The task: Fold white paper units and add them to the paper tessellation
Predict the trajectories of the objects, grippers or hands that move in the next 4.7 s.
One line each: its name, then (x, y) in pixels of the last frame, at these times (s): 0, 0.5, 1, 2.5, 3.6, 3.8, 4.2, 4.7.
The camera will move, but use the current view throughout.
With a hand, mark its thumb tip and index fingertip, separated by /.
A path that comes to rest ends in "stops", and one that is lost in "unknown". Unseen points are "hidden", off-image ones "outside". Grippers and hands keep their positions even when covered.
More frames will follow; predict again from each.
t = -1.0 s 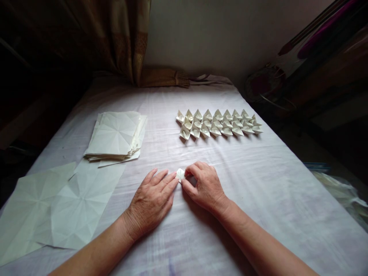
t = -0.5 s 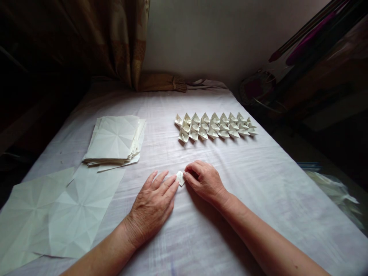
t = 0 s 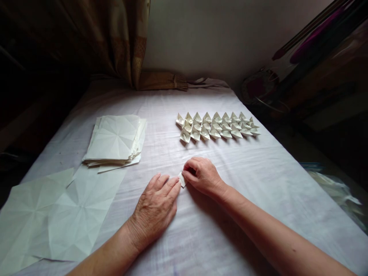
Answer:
left hand: (174, 198)/(182, 184) (175, 199)/(181, 184) (173, 199)/(182, 185) (176, 199)/(186, 185) (172, 198)/(183, 184) (172, 200)/(182, 189) (175, 201)/(184, 190) (177, 209)/(185, 193)
right hand: (185, 171)/(186, 174) (181, 174)/(184, 175) (181, 175)/(184, 175) (186, 176)/(189, 174) (188, 177)/(188, 178) (190, 178)/(187, 180) (194, 195)/(187, 186) (194, 196)/(184, 184)

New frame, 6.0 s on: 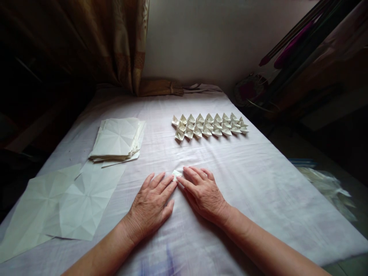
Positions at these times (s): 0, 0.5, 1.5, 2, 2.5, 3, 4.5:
folded white paper unit: (177, 176) (177, 177) (177, 168) (164, 154) (164, 154) (164, 155) (162, 153)
left hand: (172, 198)/(178, 182) (169, 199)/(177, 184) (173, 170)/(174, 170) (161, 152)/(163, 153) (162, 154)/(162, 156) (162, 155)/(163, 158) (159, 156)/(157, 154)
right hand: (185, 187)/(176, 177) (186, 186)/(180, 179) (178, 170)/(180, 172) (165, 154)/(164, 157) (167, 155)/(166, 158) (167, 154)/(166, 157) (171, 149)/(169, 150)

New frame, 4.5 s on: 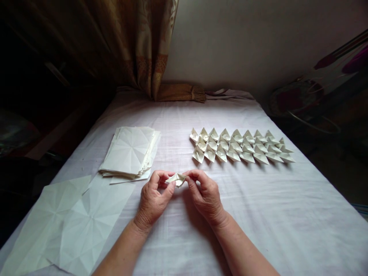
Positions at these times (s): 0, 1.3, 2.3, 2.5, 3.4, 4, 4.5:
left hand: (173, 182)/(170, 179) (175, 184)/(177, 182) (176, 184)/(170, 186) (174, 182)/(168, 181) (175, 184)/(175, 184) (177, 184)/(175, 184) (178, 186)/(174, 180)
right hand: (189, 177)/(185, 177) (188, 178)/(186, 179) (185, 180)/(186, 181) (185, 179)/(187, 181) (181, 184)/(183, 185) (181, 181)/(181, 185) (178, 186)/(180, 182)

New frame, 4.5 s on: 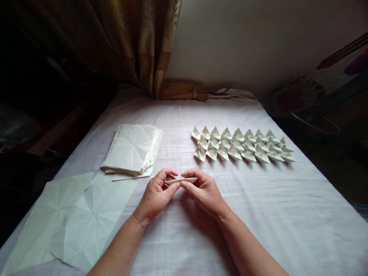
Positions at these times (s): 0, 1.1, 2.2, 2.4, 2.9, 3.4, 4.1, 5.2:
left hand: (180, 183)/(176, 177) (183, 186)/(177, 192) (180, 182)/(175, 191) (178, 180)/(173, 190) (174, 176)/(175, 178) (173, 173)/(173, 173) (180, 183)/(181, 175) (175, 185)/(172, 193)
right hand: (181, 183)/(182, 179) (181, 186)/(184, 187) (182, 181)/(184, 190) (185, 176)/(189, 191) (184, 176)/(181, 184) (179, 184)/(173, 177) (184, 180)/(180, 185) (184, 183)/(183, 187)

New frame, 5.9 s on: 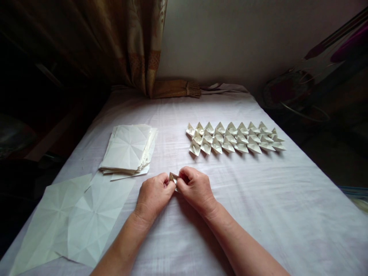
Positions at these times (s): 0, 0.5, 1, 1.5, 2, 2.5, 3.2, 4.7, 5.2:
folded white paper unit: (174, 180) (175, 182) (173, 189) (175, 195) (181, 198) (289, 168) (293, 153) (303, 160) (303, 160)
left hand: (169, 183)/(168, 189) (167, 180)/(172, 173) (169, 178)/(169, 181) (172, 178)/(168, 187) (172, 178)/(167, 186) (170, 184)/(168, 183) (170, 184)/(167, 184) (169, 185)/(168, 184) (169, 187)/(169, 187)
right hand: (182, 180)/(181, 183) (185, 178)/(180, 179) (182, 189)/(177, 184) (184, 190)/(180, 188) (191, 194)/(187, 193) (289, 175)/(281, 168) (297, 159)/(291, 155) (285, 168)/(284, 164) (236, 170)/(234, 168)

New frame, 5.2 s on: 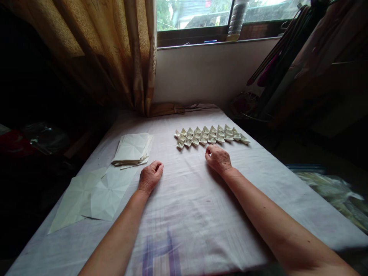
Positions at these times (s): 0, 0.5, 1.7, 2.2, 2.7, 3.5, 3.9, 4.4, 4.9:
creased white paper sheet: (132, 147) (132, 147) (132, 147) (132, 147) (132, 147) (132, 147) (133, 147) (131, 148) (155, 161)
left hand: (162, 165)/(163, 168) (164, 166)/(163, 168) (163, 165)/(162, 168) (163, 165)/(162, 168) (163, 166)/(163, 168) (141, 162)/(141, 159) (138, 160)/(140, 155) (136, 160)/(139, 159) (159, 172)/(160, 176)
right hand: (208, 153)/(207, 152) (247, 144)/(250, 140) (248, 142)/(248, 141) (249, 142)/(251, 137) (235, 147)/(236, 140) (219, 154)/(217, 153) (219, 156)/(217, 156) (219, 157)/(216, 157) (211, 162)/(207, 157)

